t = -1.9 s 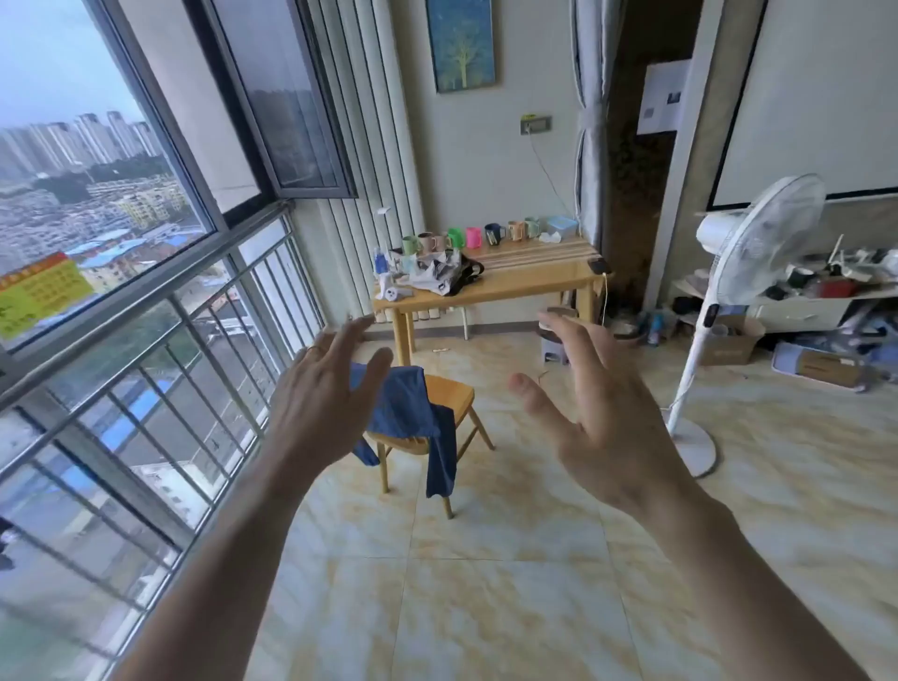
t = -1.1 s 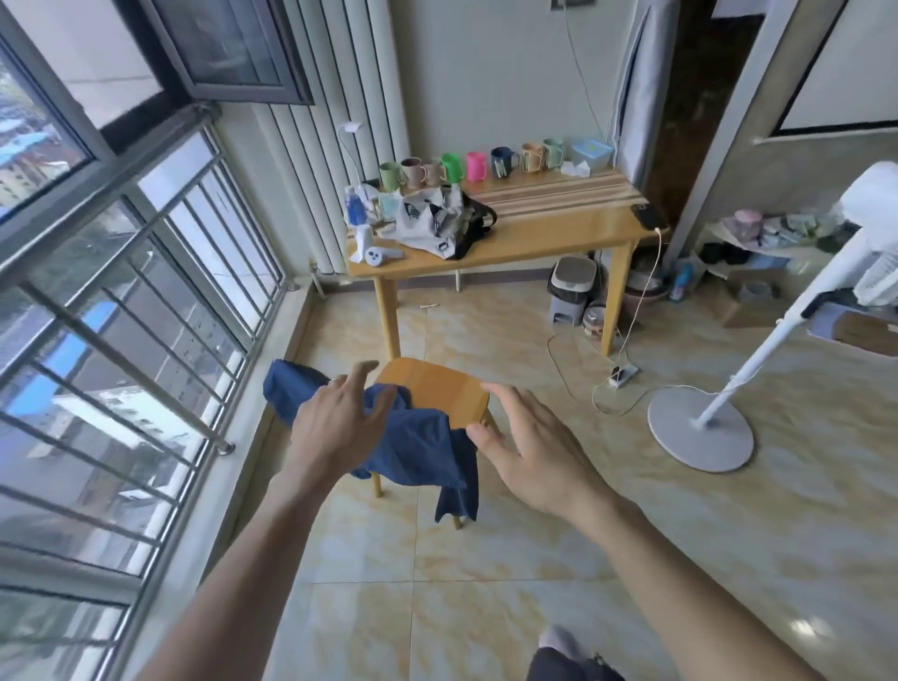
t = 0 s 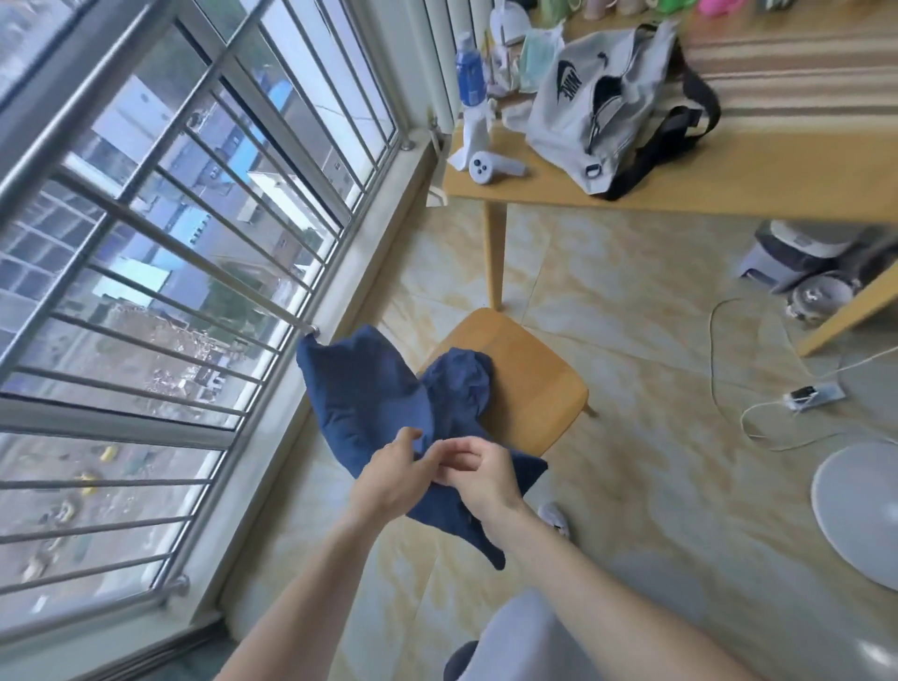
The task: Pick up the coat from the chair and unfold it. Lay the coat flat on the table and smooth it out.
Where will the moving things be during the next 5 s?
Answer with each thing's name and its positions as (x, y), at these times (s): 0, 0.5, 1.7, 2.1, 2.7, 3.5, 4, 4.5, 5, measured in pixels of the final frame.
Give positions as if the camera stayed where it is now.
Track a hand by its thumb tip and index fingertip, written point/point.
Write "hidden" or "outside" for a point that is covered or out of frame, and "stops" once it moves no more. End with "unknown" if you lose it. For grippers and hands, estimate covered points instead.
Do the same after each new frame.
navy blue hooded coat: (404, 410) (472, 481) (672, 463) outside outside (889, 111) (806, 94) (759, 156) (719, 207)
left hand: (448, 439)/(425, 437) (369, 530)/(409, 532) unknown
right hand: (437, 474)/(439, 459) (584, 564)/(570, 486) outside unknown

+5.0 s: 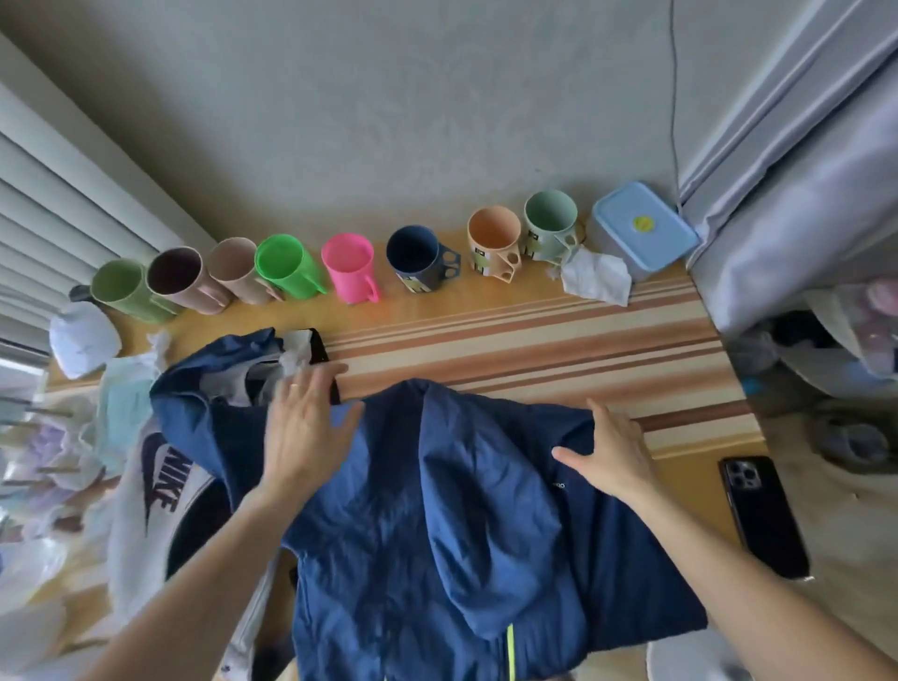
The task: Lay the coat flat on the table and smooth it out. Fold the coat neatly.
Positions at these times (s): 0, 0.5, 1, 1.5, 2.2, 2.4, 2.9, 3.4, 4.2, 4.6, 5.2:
navy blue hooded coat: (442, 541) (475, 493) (490, 476) (494, 478) (492, 493) (498, 484) (477, 481) (462, 469) (452, 464) (465, 454) (454, 453)
left hand: (357, 402)/(338, 368) (323, 374)/(349, 367) (454, 406)/(438, 373) (474, 468)/(466, 427) (533, 502)/(541, 457) (540, 513)/(538, 466) (458, 423)/(470, 419) (468, 437)/(444, 394) (276, 411)/(286, 402) (377, 389)/(373, 381) (239, 381)/(223, 409)
right hand: (557, 452)/(592, 403) (601, 353)/(592, 342) (553, 373)/(521, 335) (560, 421)/(559, 382) (645, 506)/(683, 486) (656, 500)/(669, 513) (482, 357)/(493, 363) (539, 385)/(574, 396) (518, 431)/(498, 404) (649, 423)/(623, 371) (455, 425)/(455, 395)

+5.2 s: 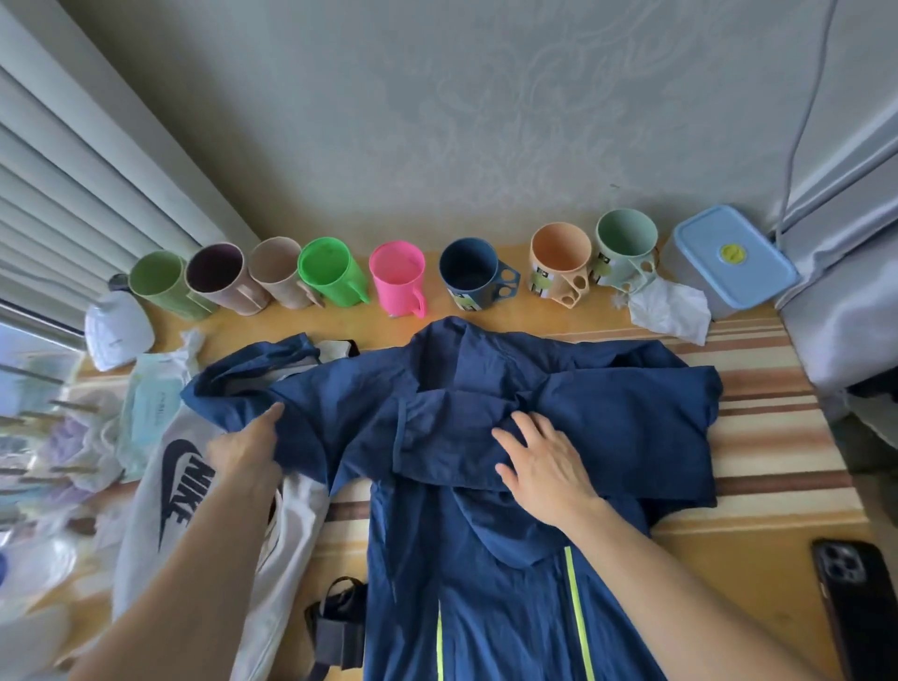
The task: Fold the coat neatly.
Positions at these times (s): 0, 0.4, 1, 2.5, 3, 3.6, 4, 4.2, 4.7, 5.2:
navy blue hooded coat: (498, 498) (505, 497) (529, 506) (524, 498) (518, 517) (512, 551) (536, 612) outside outside (556, 551)
left hand: (271, 394)/(251, 422) (486, 416)/(494, 400) (431, 451)/(424, 410) (413, 454)/(432, 417) (456, 507)/(469, 455) outside/(432, 655) outside outside outside (395, 496)/(377, 473)
right hand: (502, 466)/(502, 430) (567, 374)/(537, 382) (687, 487)/(675, 441) (685, 428)/(681, 436) (600, 465)/(612, 424) outside/(668, 647) outside outside outside (707, 514)/(729, 459)

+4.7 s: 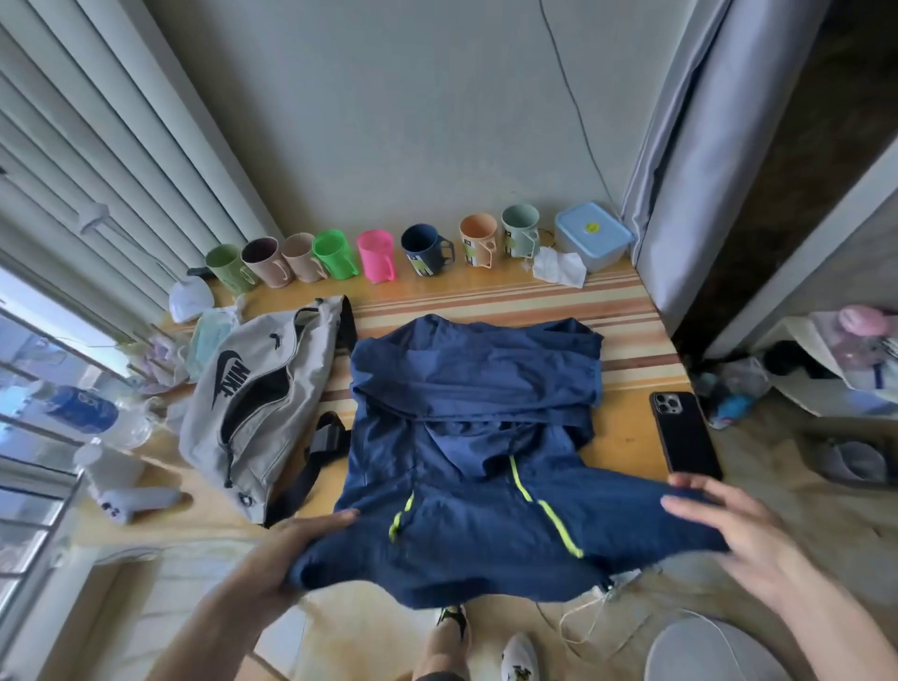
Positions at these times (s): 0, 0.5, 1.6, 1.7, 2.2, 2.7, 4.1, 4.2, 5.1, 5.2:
navy blue hooded coat: (477, 456) (459, 375) (471, 381) (474, 382) (479, 380) (538, 346) (521, 332) stops
left hand: (354, 528)/(367, 523) (361, 343)/(353, 347) (437, 391)/(430, 370) (428, 393)/(418, 374) (406, 411)/(400, 427) (569, 408)/(560, 392) (504, 315)/(468, 334) (508, 318)/(467, 336) (534, 364)/(540, 344) (535, 363)/(541, 341)
right hand: (664, 516)/(664, 490) (546, 343)/(563, 317) (482, 372)/(489, 346) (484, 373)/(492, 348) (466, 406)/(469, 387) (598, 327)/(586, 347) (554, 329)/(570, 341) (556, 332)/(574, 330) (538, 343)/(536, 319) (537, 343)/(538, 319)

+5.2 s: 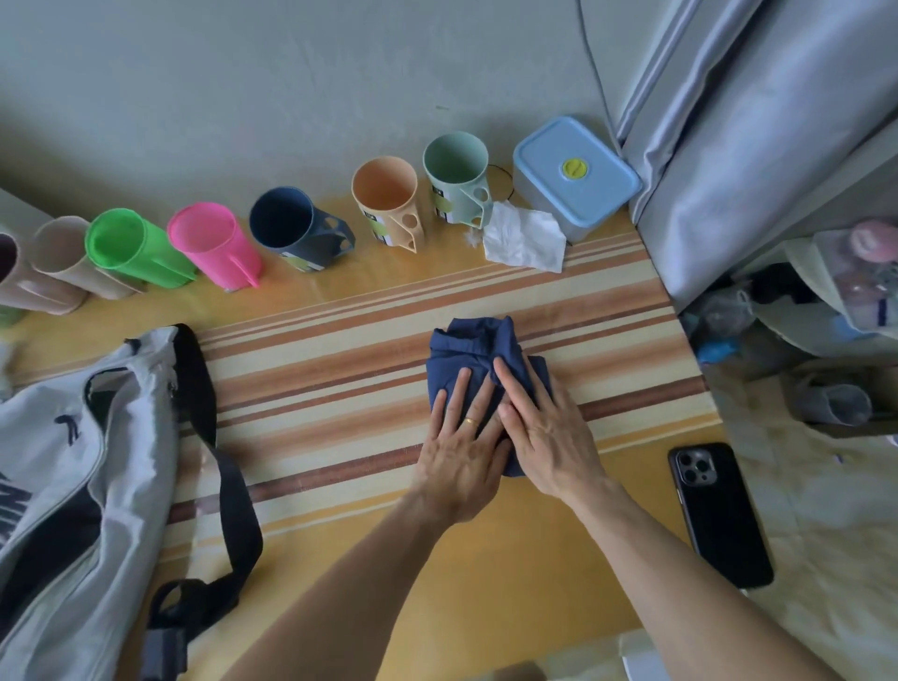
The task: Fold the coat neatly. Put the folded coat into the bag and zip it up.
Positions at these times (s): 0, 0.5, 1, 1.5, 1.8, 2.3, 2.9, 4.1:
navy blue hooded coat: (485, 382) (485, 420) (161, 496) (25, 531) outside hidden hidden hidden
gray Nike waist bag: (70, 520) (70, 520) (70, 520) (58, 550) outside (71, 532) (67, 540) (59, 550)
left hand: (502, 437)/(508, 393) (482, 448)/(458, 394) (114, 548)/(87, 465) outside outside outside outside outside
right hand: (504, 405)/(502, 359) (503, 419)/(506, 367) (178, 491)/(193, 429) (34, 523)/(42, 488) outside (3, 595)/(21, 541) outside outside

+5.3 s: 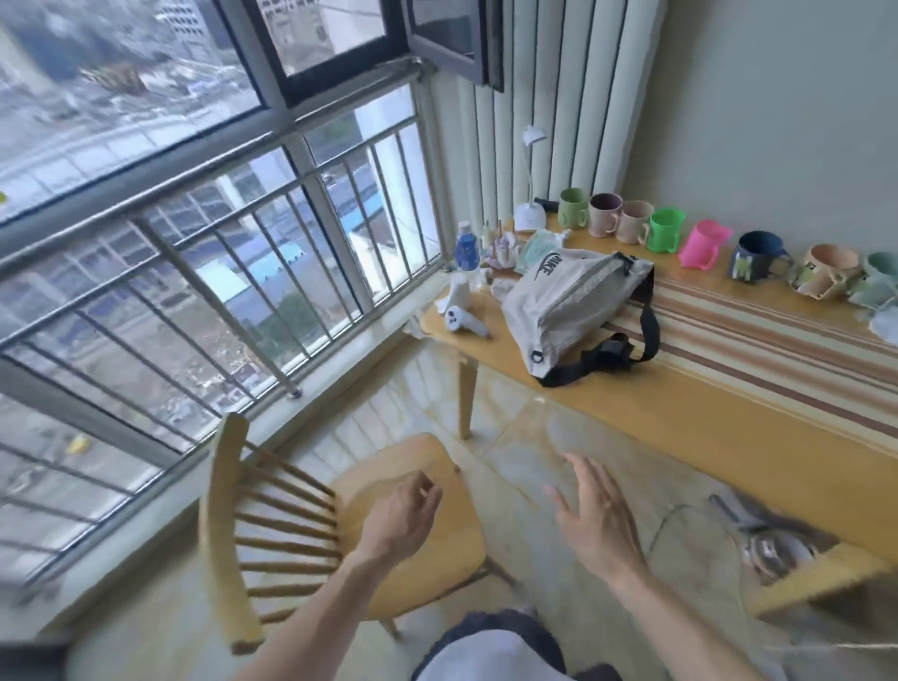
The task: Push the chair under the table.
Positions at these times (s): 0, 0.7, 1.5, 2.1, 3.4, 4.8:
wooden spindle-back chair: (358, 527) (258, 537) (263, 504) (227, 505) (344, 444) (584, 409)
left hand: (439, 481)/(433, 490) (185, 559)/(201, 546) (200, 502)/(200, 507) (188, 480)/(200, 472) (339, 385)/(334, 382) (527, 385)/(531, 387)
right hand: (548, 485)/(559, 457) (229, 616)/(257, 585) (210, 532)/(227, 533) (205, 582)/(207, 603) (370, 485)/(381, 487) (634, 438)/(637, 435)

